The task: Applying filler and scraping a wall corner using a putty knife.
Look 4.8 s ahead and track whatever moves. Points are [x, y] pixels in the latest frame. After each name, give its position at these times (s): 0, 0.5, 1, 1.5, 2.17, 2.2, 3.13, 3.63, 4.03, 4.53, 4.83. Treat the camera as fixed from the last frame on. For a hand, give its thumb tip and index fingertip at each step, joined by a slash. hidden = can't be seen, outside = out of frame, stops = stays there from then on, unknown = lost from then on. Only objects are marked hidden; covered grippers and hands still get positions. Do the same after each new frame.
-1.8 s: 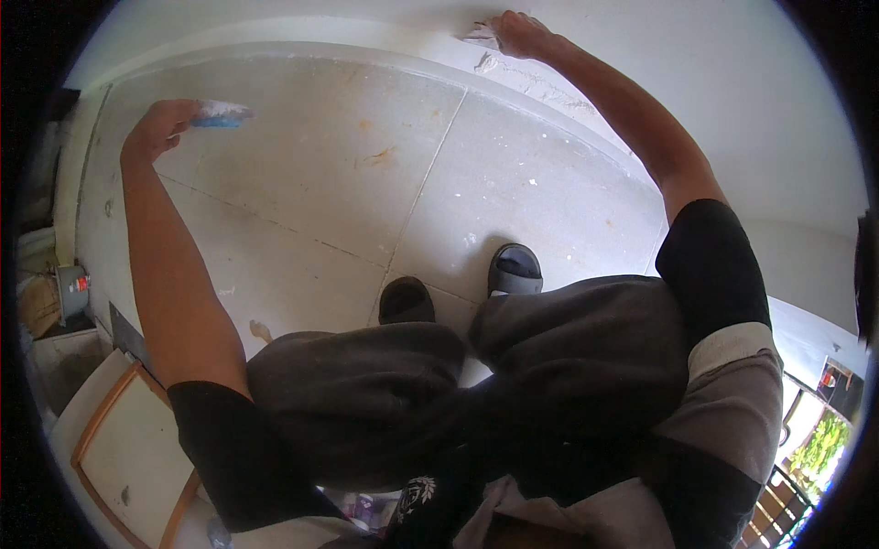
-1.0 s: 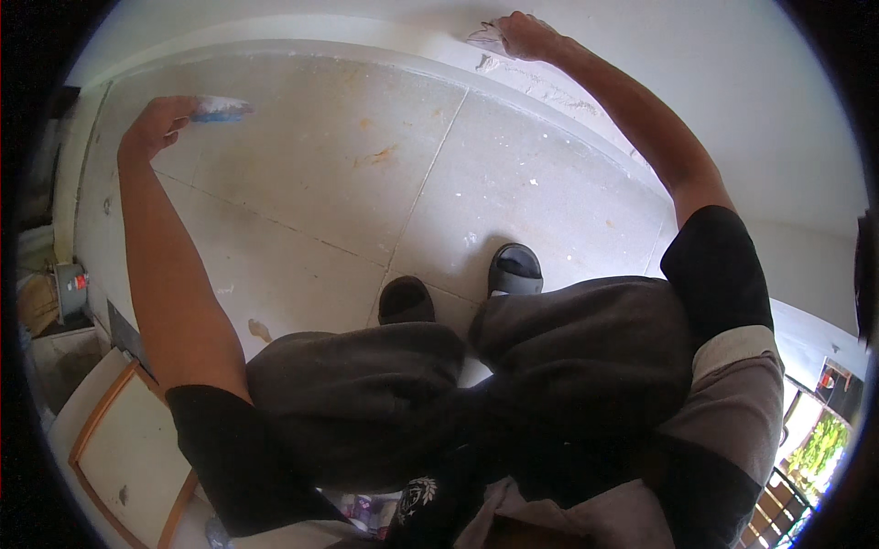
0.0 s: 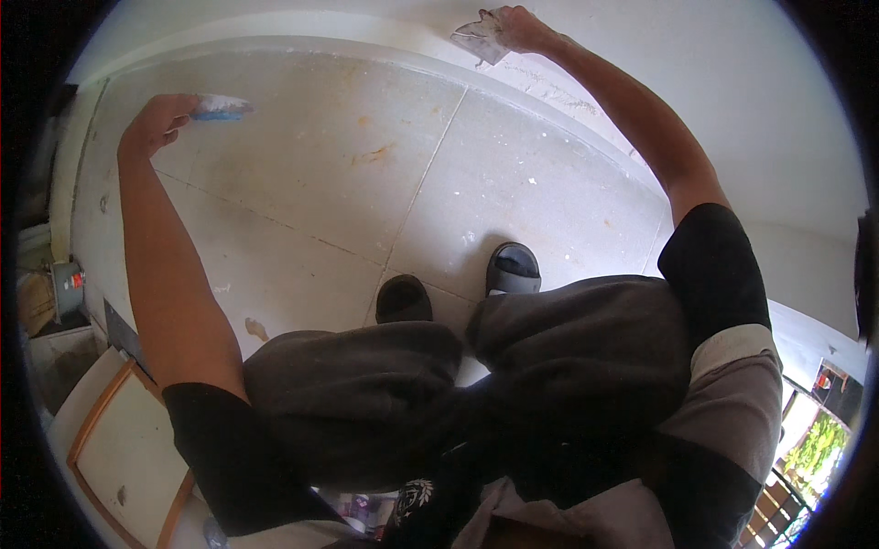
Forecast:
small putty knife with blue edge: [220, 107] [217, 112] [219, 108] [216, 115] [234, 94] [228, 102] [220, 109] [219, 121] [209, 131] [219, 108] [225, 84]
wide metal scraper: [482, 38] [455, 41] [466, 37] [460, 41] [498, 43] [489, 43] [478, 34] [631, 124] [694, 221] [683, 184] [660, 167]
left hand: [192, 101]/[190, 107] [189, 105]/[189, 108] [192, 102]/[193, 104] [190, 105]/[189, 109] [198, 97]/[200, 101] [194, 103]/[197, 107] [192, 101]/[191, 102] [192, 112]/[193, 114] [187, 119]/[186, 125] [192, 91]/[188, 96] [195, 76]/[190, 87]
right hand: [486, 26]/[487, 18] [456, 31]/[450, 23] [474, 25]/[445, 30] [455, 31]/[445, 31] [475, 24]/[472, 10] [468, 25]/[465, 11] [476, 20]/[477, 9] [652, 122]/[647, 118] [705, 234]/[701, 228] [693, 192]/[691, 188] [674, 174]/[671, 173]

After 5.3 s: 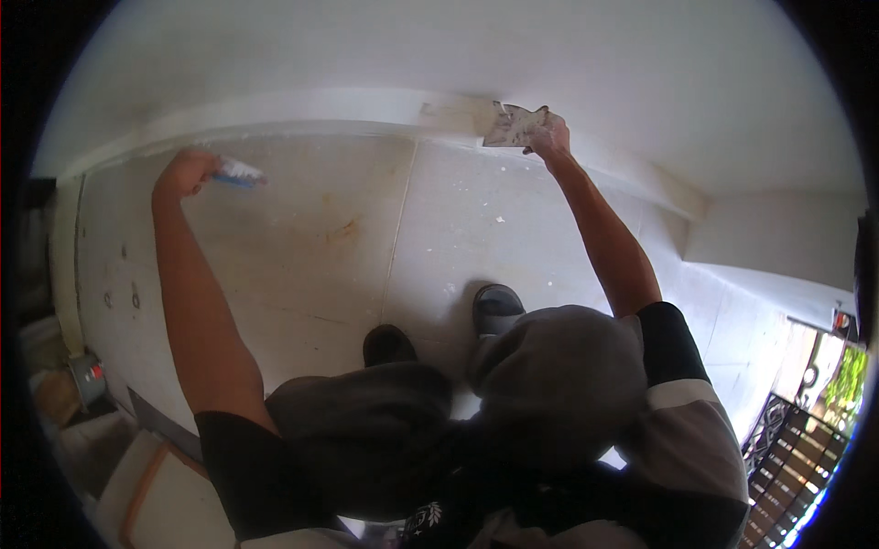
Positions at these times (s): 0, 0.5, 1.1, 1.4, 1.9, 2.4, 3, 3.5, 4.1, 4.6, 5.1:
small putty knife with blue edge: [236, 172] [268, 147] [262, 153] [267, 150] [260, 155] [261, 158] [249, 182] [322, 185] [319, 183] [301, 178] [315, 151]
wide metal scraper: [516, 126] [516, 137] [505, 125] [493, 122] [484, 121] [649, 189] [638, 179] [631, 176] [658, 194] [615, 171] [673, 195]
left hand: [216, 160]/[212, 171] [251, 137]/[247, 145] [244, 141]/[244, 147] [246, 142]/[246, 147] [239, 145]/[238, 152] [242, 148]/[241, 153] [225, 176]/[224, 182] [311, 170]/[309, 170] [298, 168]/[295, 168] [280, 167]/[279, 168] [296, 140]/[291, 141]
right hand: [525, 125]/[527, 125] [528, 119]/[518, 113] [516, 110]/[509, 104] [502, 106]/[495, 100] [493, 105]/[485, 99] [666, 192]/[666, 186] [651, 178]/[649, 176] [647, 180]/[645, 175] [669, 197]/[667, 197] [635, 176]/[634, 172] [680, 199]/[686, 193]

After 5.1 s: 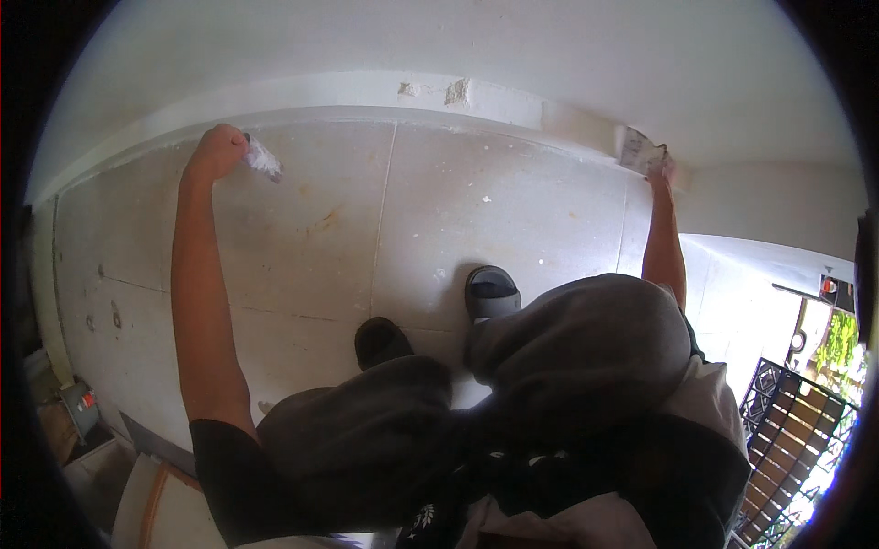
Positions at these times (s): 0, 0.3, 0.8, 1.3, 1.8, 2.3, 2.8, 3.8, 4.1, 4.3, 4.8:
small putty knife with blue edge: [262, 159] [246, 181] [235, 185] [235, 185] [235, 185] [233, 186] [230, 188] [232, 194] stops
wide metal scraper: [640, 152] [586, 130] [569, 121] [547, 111] [537, 106] [527, 111] [516, 99] [489, 89] [476, 87] [477, 94] [447, 79]
left hand: [241, 150]/[236, 153] [223, 172]/[221, 174] [215, 174]/[211, 177] [216, 176]/[212, 176] [215, 178]/[210, 181] [210, 178]/[206, 180] [209, 181]/[205, 182] [210, 190]/[206, 192] [208, 195]/[204, 197] [214, 188]/[209, 193] [209, 194]/[206, 195]
right hand: [648, 155]/[652, 149] [588, 141]/[581, 126] [570, 137]/[567, 124] [564, 124]/[554, 113] [559, 121]/[546, 110] [547, 122]/[537, 111] [535, 108]/[525, 97] [509, 98]/[496, 89] [497, 93]/[484, 84] [498, 98]/[485, 91] [470, 89]/[454, 78]

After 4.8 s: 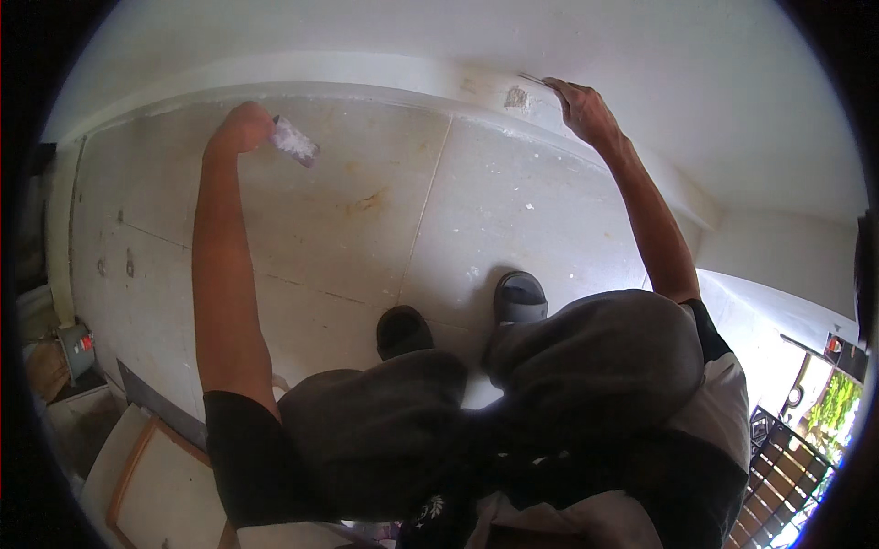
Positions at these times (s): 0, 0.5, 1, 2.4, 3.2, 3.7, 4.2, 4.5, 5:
small putty knife with blue edge: [293, 140] [288, 143] [285, 146] [269, 163] [244, 148] [195, 170] [183, 187] [201, 173] [220, 159]
wide metal scraper: [540, 81] [468, 77] [471, 90] [694, 175] [709, 241] [690, 231] [685, 227] [701, 226] [703, 227]
left hand: [269, 131]/[265, 131] [266, 132]/[264, 136] [266, 136]/[261, 139] [246, 151]/[242, 153] [224, 143]/[220, 148] [168, 169]/[168, 173] [154, 185]/[153, 189] [172, 168]/[172, 172] [193, 153]/[193, 158]
right hand: [560, 97]/[547, 82] [497, 88]/[471, 77] [496, 105]/[469, 98] [696, 190]/[696, 175] [716, 246]/[719, 243] [697, 236]/[696, 239] [693, 238]/[692, 238] [698, 238]/[701, 238] [692, 233]/[694, 234]

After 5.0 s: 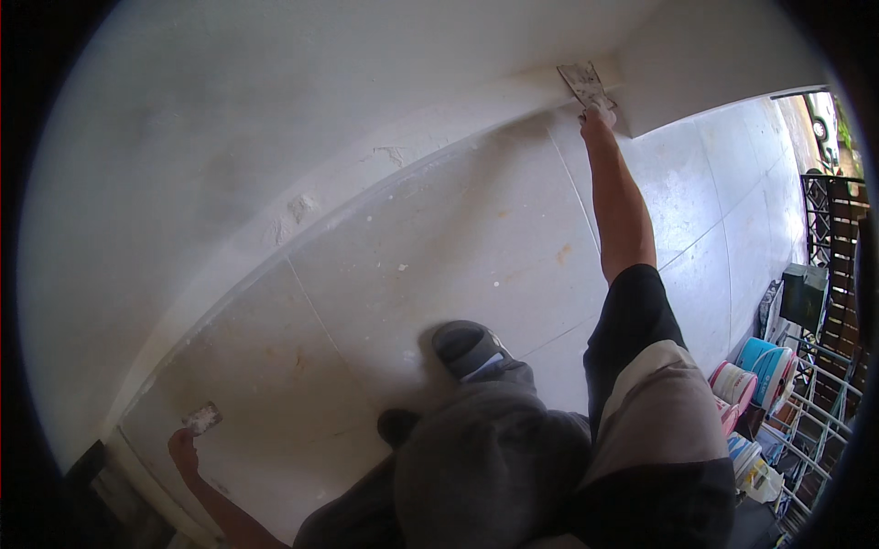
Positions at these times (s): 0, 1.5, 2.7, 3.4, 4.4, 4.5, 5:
small putty knife with blue edge: [202, 419] [207, 448] [207, 451] [210, 460] stops
wide metal scraper: [586, 88] [559, 94] [576, 99] [538, 104] [520, 107] [515, 102] [504, 106]
left hand: [185, 432]/[188, 433] [193, 464]/[194, 463] [195, 468]/[196, 467] [197, 473]/[198, 472] [195, 476]/[197, 475] stops
right hand: [582, 105]/[585, 103] [580, 104]/[578, 102] [563, 108]/[561, 108] [560, 105]/[557, 107] [545, 109]/[543, 115] [538, 106]/[534, 112] [539, 105]/[534, 111]

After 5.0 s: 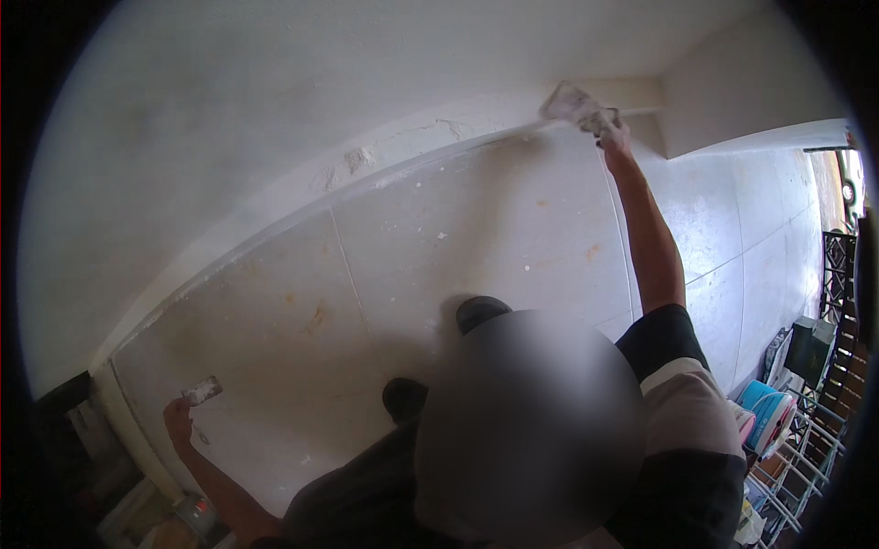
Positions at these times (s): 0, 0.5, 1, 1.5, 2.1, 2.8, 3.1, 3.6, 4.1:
wide metal scraper: [577, 110] [572, 113] [584, 112] [607, 76] [601, 75] [600, 70] [606, 93] [600, 77] [597, 77]
right hand: [608, 115]/[603, 120] [597, 120]/[595, 120] [608, 119]/[602, 119] [619, 70]/[626, 78] [603, 66]/[604, 77] [599, 58]/[622, 61] [612, 90]/[619, 93] [601, 69]/[604, 74] [599, 71]/[604, 72]

